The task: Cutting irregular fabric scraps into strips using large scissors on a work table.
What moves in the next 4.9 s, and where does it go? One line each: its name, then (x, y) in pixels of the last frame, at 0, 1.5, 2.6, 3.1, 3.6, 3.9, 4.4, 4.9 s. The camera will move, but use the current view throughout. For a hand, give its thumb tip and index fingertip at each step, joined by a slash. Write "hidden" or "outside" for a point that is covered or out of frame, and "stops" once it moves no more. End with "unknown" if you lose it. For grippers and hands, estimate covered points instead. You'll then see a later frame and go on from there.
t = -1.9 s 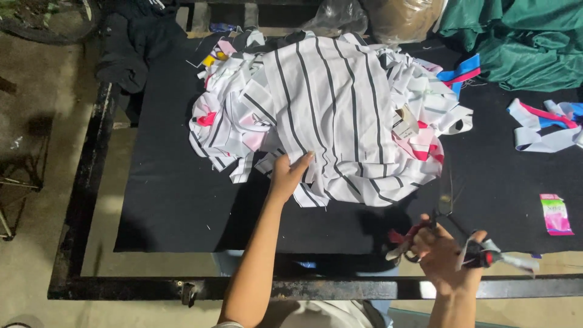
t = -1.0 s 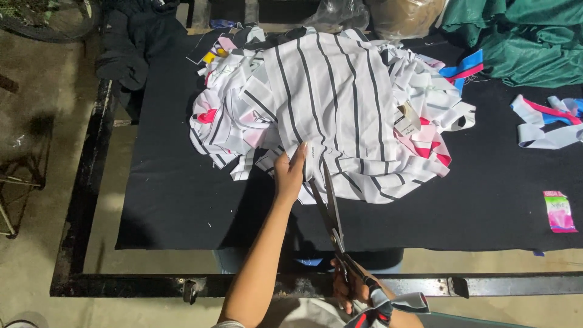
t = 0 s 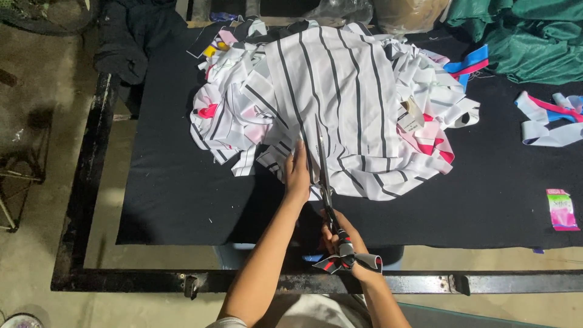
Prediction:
large tailor's scissors with cloth-wrapped handles: (326, 196) (327, 193) (329, 195) (331, 196) (406, 236) (473, 208) (472, 196) (474, 199)
left hand: (300, 143)/(291, 152) (299, 146)/(295, 146) (295, 149)/(293, 144) (295, 149)/(293, 143) (293, 144)/(302, 135) (297, 146)/(303, 145) (300, 146)/(303, 142) (303, 147)/(298, 137)
right hand: (335, 235)/(317, 214) (333, 231)/(322, 217) (334, 232)/(325, 219) (332, 233)/(328, 222) (425, 270)/(404, 262) (452, 223)/(457, 232) (440, 209)/(462, 217) (398, 181)/(401, 167)

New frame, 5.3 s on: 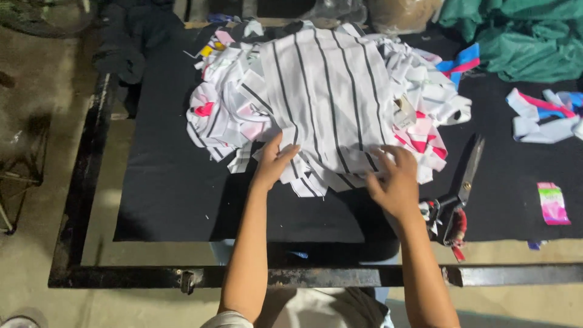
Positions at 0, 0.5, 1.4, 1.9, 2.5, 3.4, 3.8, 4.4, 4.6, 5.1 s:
large tailor's scissors with cloth-wrapped handles: (464, 193) (464, 193) (464, 193) (464, 193) (462, 189) (433, 197) (341, 218) (333, 215) (327, 205) (315, 183)
left hand: (299, 146)/(285, 132) (284, 138)/(277, 128) (310, 128)/(305, 132) (291, 133)/(293, 134) (290, 136)/(295, 130) (288, 134)/(293, 139) (284, 136)/(286, 132) (285, 137)/(288, 130) (287, 139)/(288, 133) (287, 135)/(288, 131)
right hand: (368, 178)/(371, 155) (370, 160)/(370, 147) (355, 163)/(357, 153) (423, 157)/(434, 153) (431, 208)/(455, 214) (432, 225)/(412, 213) (359, 263)/(342, 240) (349, 257)/(339, 234) (336, 248)/(329, 223) (320, 222)/(313, 206)

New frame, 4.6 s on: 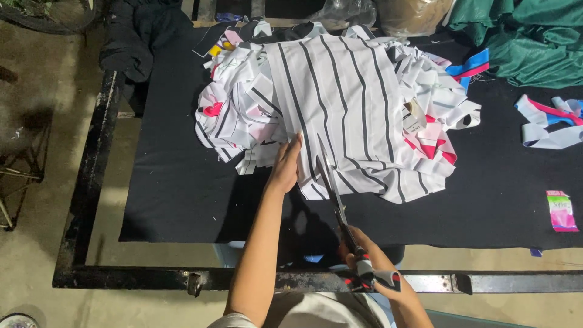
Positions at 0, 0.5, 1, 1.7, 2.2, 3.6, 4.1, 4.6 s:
large tailor's scissors with cloth-wrapped handles: (339, 210) (328, 186) stops
left hand: (298, 141)/(299, 134) (300, 137)/(299, 133) (300, 143)/(305, 156) (304, 142)/(306, 142) (300, 139)/(300, 137) stops
right hand: (347, 254)/(339, 227) (332, 226)/(324, 210) (331, 226)/(323, 205) (331, 224)/(322, 206) (327, 220)/(322, 204) (327, 223)/(325, 209) stops

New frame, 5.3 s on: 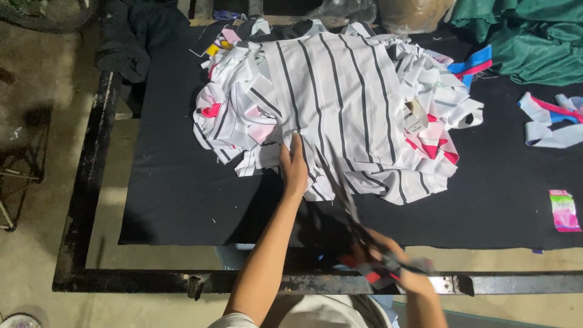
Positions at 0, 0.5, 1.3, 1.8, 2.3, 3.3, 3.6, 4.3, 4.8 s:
large tailor's scissors with cloth-wrapped handles: (350, 208) (482, 195) stops
white fabric piece with black stripes: (340, 111) (340, 113) (340, 112) (347, 121) (400, 33) (352, 106) stops
left hand: (295, 135)/(288, 136) (285, 133)/(277, 131) (298, 133)/(293, 131) (301, 145)/(295, 145) outside (317, 144)/(312, 128) (319, 147)/(317, 122) (288, 134)/(288, 133) (314, 144)/(295, 148)
right hand: (368, 249)/(360, 248) (459, 219)/(468, 226) (396, 187)/(410, 153) (423, 180)/(421, 171) (567, 15)/(559, 12) (361, 179)/(371, 164) (330, 202)/(322, 186) (354, 186)/(350, 170) (319, 211)/(321, 203)

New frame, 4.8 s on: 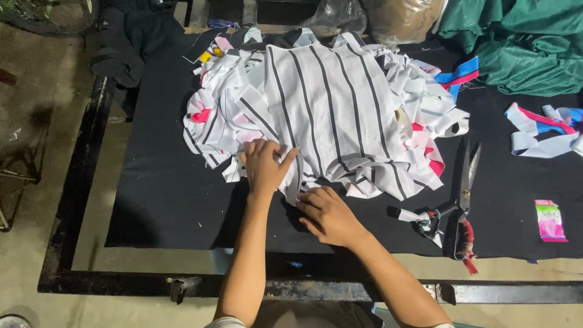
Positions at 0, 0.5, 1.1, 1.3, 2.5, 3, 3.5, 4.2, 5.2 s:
large tailor's scissors with cloth-wrapped handles: (465, 200) (465, 200) (465, 200) (465, 200) (463, 201) (452, 203) (349, 219) (315, 194) (311, 178)
left hand: (297, 151)/(278, 155) (292, 146)/(285, 146) (298, 143)/(293, 141) (297, 140)/(292, 141) (291, 143)/(289, 139) (289, 141)/(287, 142) (285, 136)/(291, 144) (283, 142)/(278, 141) (295, 143)/(292, 146)
right hand: (298, 218)/(302, 210) (344, 177)/(349, 156) (340, 180)/(347, 165) (341, 176)/(349, 167) (436, 222)/(458, 224) (481, 216)/(442, 207) (363, 247)/(344, 244) (320, 224)/(310, 220) (310, 203)/(304, 202)

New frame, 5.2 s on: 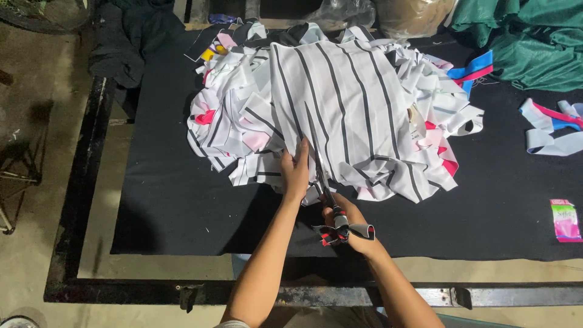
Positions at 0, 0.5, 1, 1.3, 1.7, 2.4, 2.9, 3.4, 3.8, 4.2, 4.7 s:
large tailor's scissors with cloth-wrapped handles: (323, 180) (323, 181) (324, 182) (324, 182) (323, 182) (324, 181) (345, 206) (493, 200) (490, 199) stops
left hand: (305, 143)/(301, 145) (304, 146)/(302, 150) (305, 144)/(303, 151) (305, 144)/(303, 149) (306, 144)/(303, 149) (305, 148)/(303, 152) (300, 144)/(297, 141) (291, 142)/(294, 138) (293, 144)/(293, 138) (303, 145)/(297, 140) (309, 148)/(304, 142)
right hand: (323, 207)/(315, 204) (324, 208)/(318, 204) (323, 208)/(318, 202) (323, 208)/(319, 202) (322, 208)/(320, 202) (321, 207)/(322, 202) (364, 240)/(346, 230) (465, 219)/(479, 241) (463, 220)/(480, 229) (395, 179)/(406, 149) (402, 189)/(399, 178)

